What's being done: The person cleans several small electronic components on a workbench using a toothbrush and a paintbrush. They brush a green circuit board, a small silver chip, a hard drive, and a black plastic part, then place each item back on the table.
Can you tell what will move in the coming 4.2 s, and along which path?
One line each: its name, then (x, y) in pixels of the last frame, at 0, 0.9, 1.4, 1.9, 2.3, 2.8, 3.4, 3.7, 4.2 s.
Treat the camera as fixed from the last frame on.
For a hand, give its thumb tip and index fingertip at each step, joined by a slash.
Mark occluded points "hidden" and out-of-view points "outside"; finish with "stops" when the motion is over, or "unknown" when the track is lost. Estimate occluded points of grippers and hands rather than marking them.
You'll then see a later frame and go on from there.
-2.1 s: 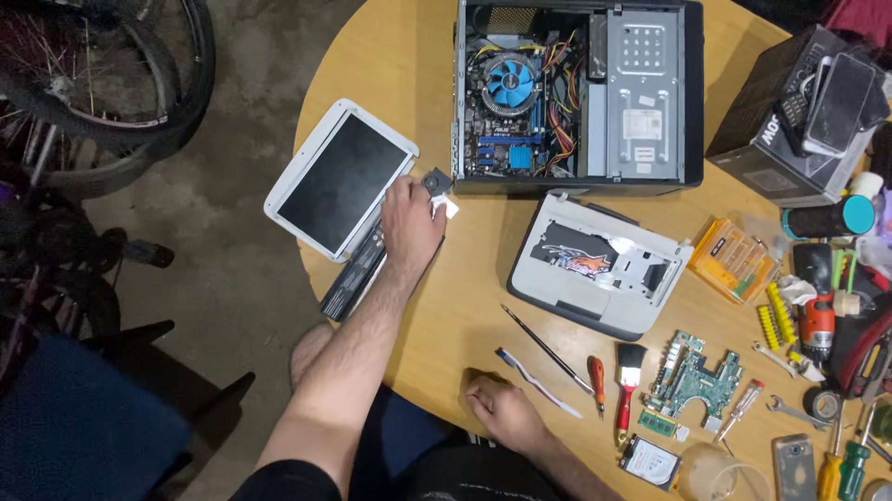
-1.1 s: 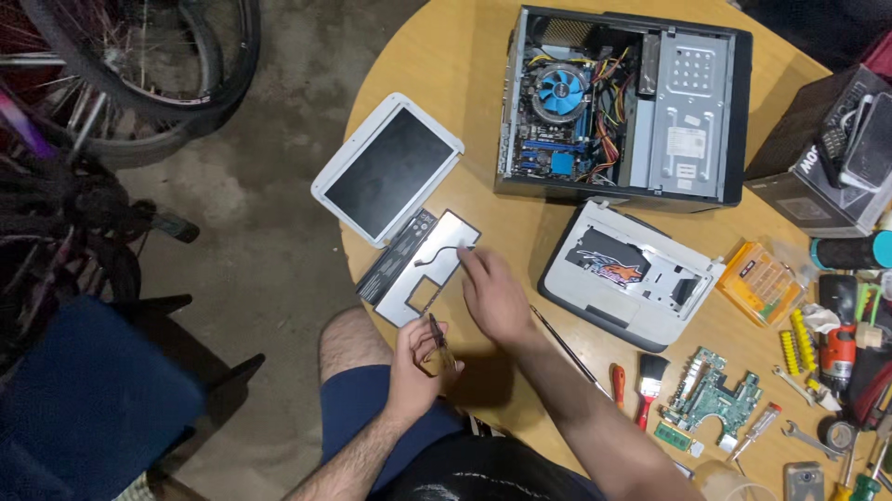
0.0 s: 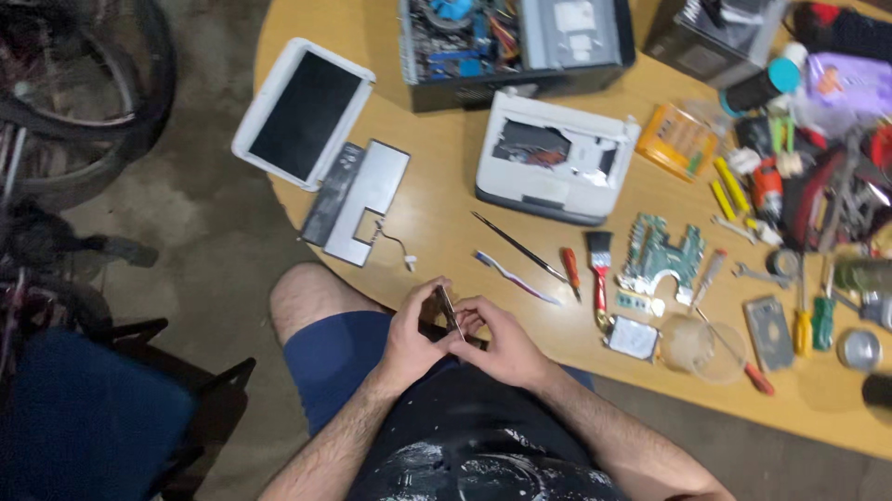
small cooling fan with silver heatsink plate: (450, 312) (545, 352) (520, 360) (495, 372) (503, 403) (509, 411) (514, 423) (542, 426) (545, 433)
long thin black paintbrush: (519, 246) (519, 246) (519, 246) (519, 246) (519, 246) (516, 240) (644, 350) (731, 476) (722, 441)
left hand: (465, 331)/(442, 277) (517, 360)/(511, 332) (531, 385)/(524, 315) (508, 397)/(506, 340) (531, 447)/(490, 373) (521, 418)/(508, 381) (532, 440)/(526, 413) (558, 433)/(555, 420) (561, 437)/(561, 421)
right hand: (453, 338)/(453, 310) (561, 340)/(562, 338) (533, 364)/(534, 347) (530, 290)/(538, 281) (513, 290)/(518, 280) (535, 280)/(543, 270) (618, 363)/(629, 353) (629, 452)/(660, 450) (601, 437)/(632, 430)

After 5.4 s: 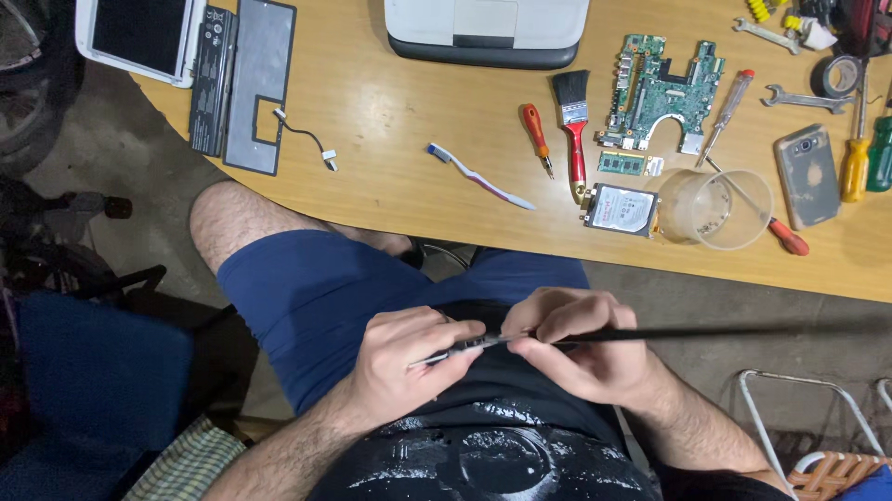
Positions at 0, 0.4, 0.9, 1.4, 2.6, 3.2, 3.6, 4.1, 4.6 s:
long thin black paintbrush: (690, 331) (698, 329) (701, 361) (700, 357) (694, 377) (701, 350) (691, 322) (698, 359) (706, 361)

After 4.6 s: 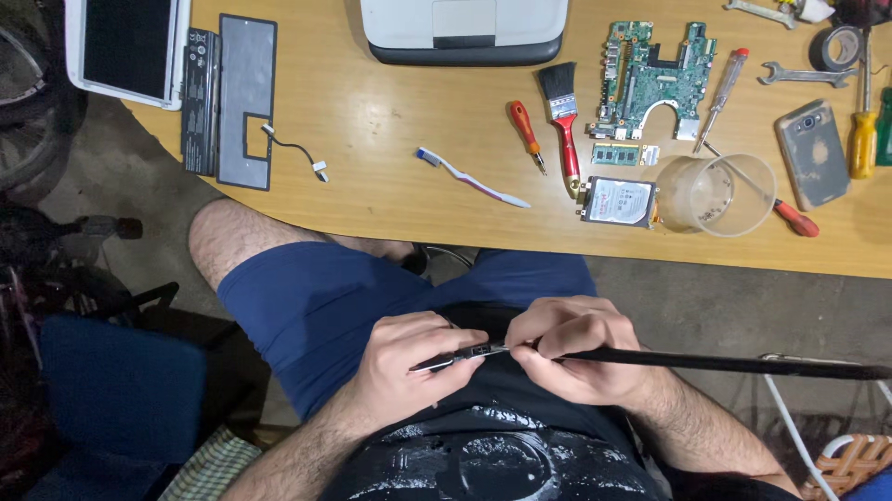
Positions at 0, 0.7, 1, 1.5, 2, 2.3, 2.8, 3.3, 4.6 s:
long thin black paintbrush: (694, 362) (680, 386) (684, 350) (690, 371) (674, 406) (680, 358) (683, 369) (679, 416) (682, 363)
right hand: (517, 351)/(549, 349) (513, 359)/(545, 353) (523, 362)/(555, 351) (521, 354)/(549, 352) (517, 361)/(546, 364) (514, 362)/(549, 358) (517, 353)/(545, 350) (522, 368)/(553, 373) (531, 362)/(566, 356)

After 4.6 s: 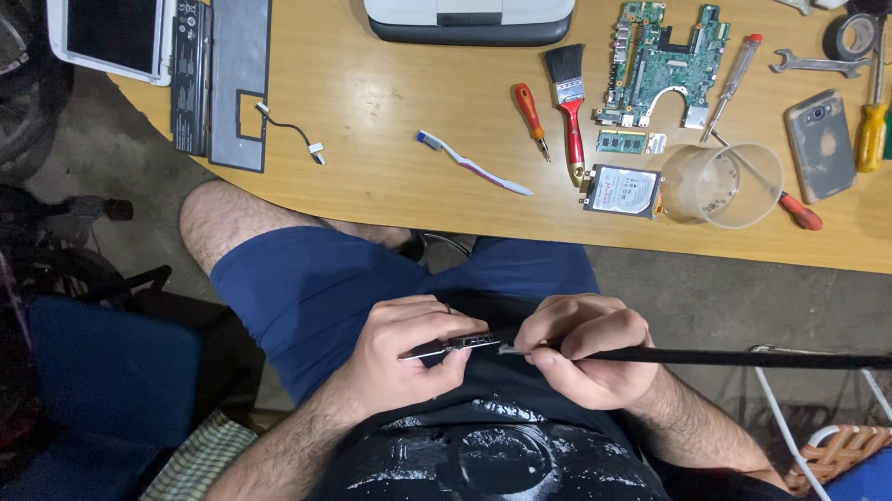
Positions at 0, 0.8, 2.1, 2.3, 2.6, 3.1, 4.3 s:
long thin black paintbrush: (697, 358) (694, 350) (679, 284) (699, 350) (690, 390) (678, 403) (664, 404)
left hand: (475, 342)/(483, 328) (477, 339)/(472, 328) (470, 328)/(468, 322) (471, 330)/(465, 322) (483, 340)/(468, 326) (484, 336)/(468, 324) (487, 343)/(478, 329)
right hand: (538, 354)/(575, 348) (516, 348)/(553, 347) (553, 308)/(572, 305) (540, 340)/(569, 337) (514, 349)/(546, 344) (509, 347)/(526, 350) (515, 360)/(539, 355)

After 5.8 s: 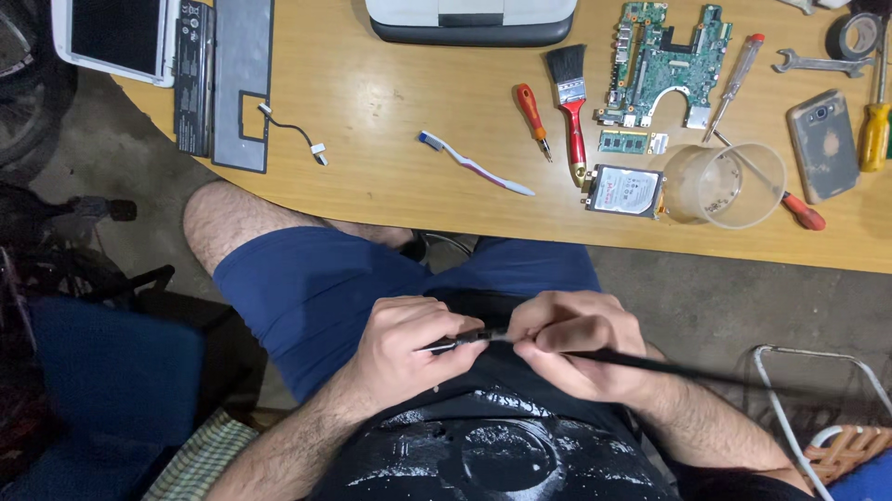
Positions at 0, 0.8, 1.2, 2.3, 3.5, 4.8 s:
long thin black paintbrush: (676, 370) (685, 373) (668, 406) (678, 406) (674, 374) (652, 370)
right hand: (520, 341)/(539, 347) (518, 338)/(539, 343) (514, 346)/(532, 357) (515, 353)/(536, 368) (514, 341)/(532, 352) (515, 337)/(535, 345)

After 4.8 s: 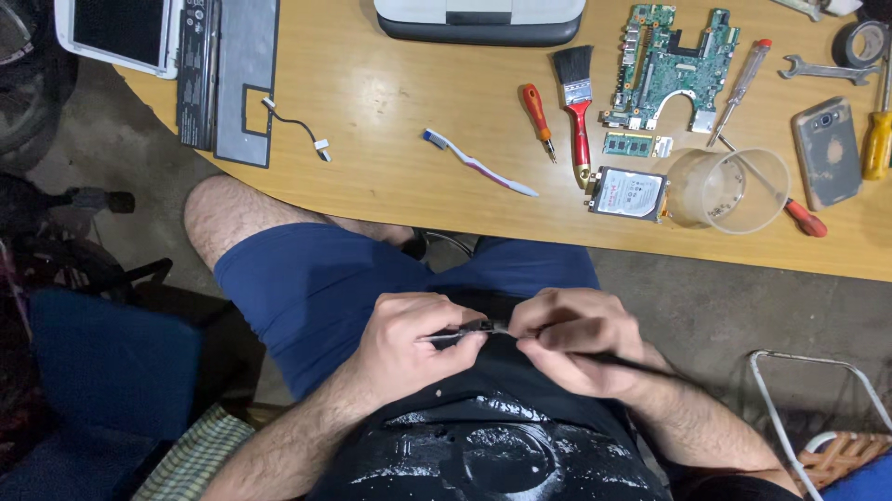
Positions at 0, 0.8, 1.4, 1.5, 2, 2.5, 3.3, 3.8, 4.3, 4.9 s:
small cooling fan with silver heatsink plate: (463, 331) (449, 294) (465, 297) (462, 297) (456, 307) (407, 271) (369, 187) (416, 189) (556, 212) (682, 184)
long thin black paintbrush: (662, 373) (599, 240) (572, 347) (572, 344) (545, 319) (506, 293) (421, 116) (408, 106) stops
left hand: (480, 323)/(473, 327) (451, 266)/(454, 261) (457, 292)/(450, 304) (460, 286)/(452, 291) (457, 310)/(460, 300) (408, 283)/(418, 260) (350, 173)/(350, 167) (400, 182)/(400, 176) (550, 225)/(544, 218) (680, 226)/(675, 149)
right hand: (520, 337)/(541, 345) (492, 281)/(498, 257) (498, 293)/(483, 287) (498, 296)/(485, 289) (461, 338)/(449, 246) (417, 296)/(429, 266) (434, 144)/(439, 126) (434, 147)/(445, 142) (570, 230)/(574, 222) (692, 215)/(706, 201)

